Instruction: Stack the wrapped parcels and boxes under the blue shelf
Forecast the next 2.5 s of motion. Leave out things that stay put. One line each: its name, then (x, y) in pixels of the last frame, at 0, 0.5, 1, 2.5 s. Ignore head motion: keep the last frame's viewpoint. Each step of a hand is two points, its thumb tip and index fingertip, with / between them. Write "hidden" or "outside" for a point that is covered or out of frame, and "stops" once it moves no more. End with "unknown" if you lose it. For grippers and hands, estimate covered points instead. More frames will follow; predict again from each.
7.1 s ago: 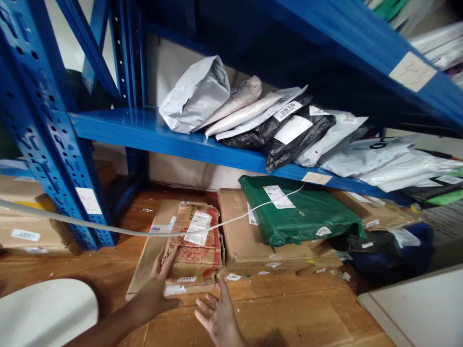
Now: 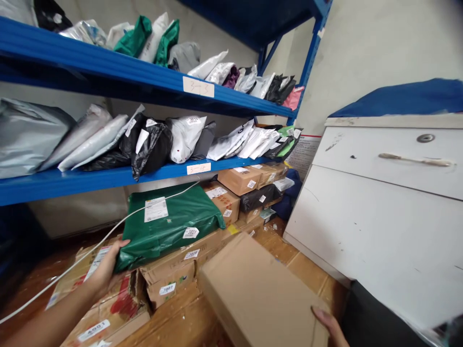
plain brown cardboard box: hidden (251, 219) (229, 200) (218, 183)
left hand: (129, 242)/(128, 242) (144, 234)/(129, 234) unknown

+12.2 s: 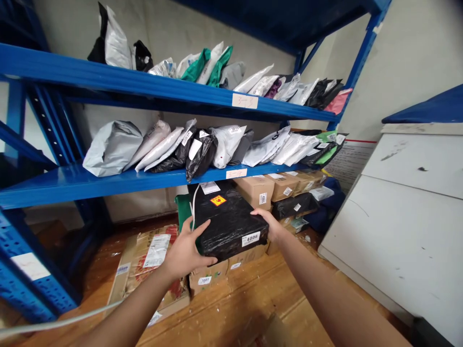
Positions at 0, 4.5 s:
black wrapped box: (226, 220) (213, 210)
left hand: (213, 259)/(208, 220) (97, 284)/(104, 269)

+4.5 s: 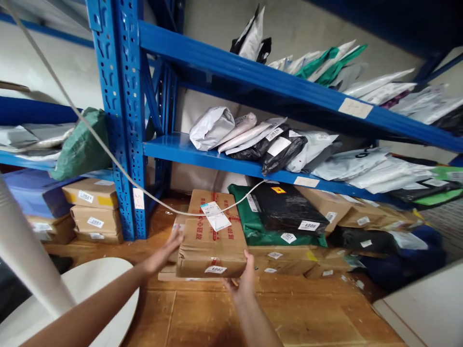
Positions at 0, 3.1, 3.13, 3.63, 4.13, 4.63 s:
cardboard box with red-lettered tape: (213, 234) (207, 203) stops
yellow-taped box: hidden (241, 280) (243, 276) (242, 280) (224, 226) (223, 204)
white cable: (163, 204) (163, 204) (163, 204) (144, 176) (94, 153) (145, 189)

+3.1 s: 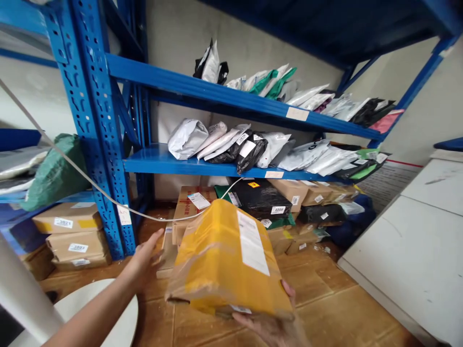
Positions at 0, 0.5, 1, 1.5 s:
yellow-taped box: (230, 262) (230, 266) (209, 225) (206, 206)
white cable: (145, 216) (132, 194) (96, 185) (131, 205)
right hand: (281, 281)/(254, 284) (267, 299)/(240, 270) (236, 213)/(223, 224) (233, 189)/(217, 206)

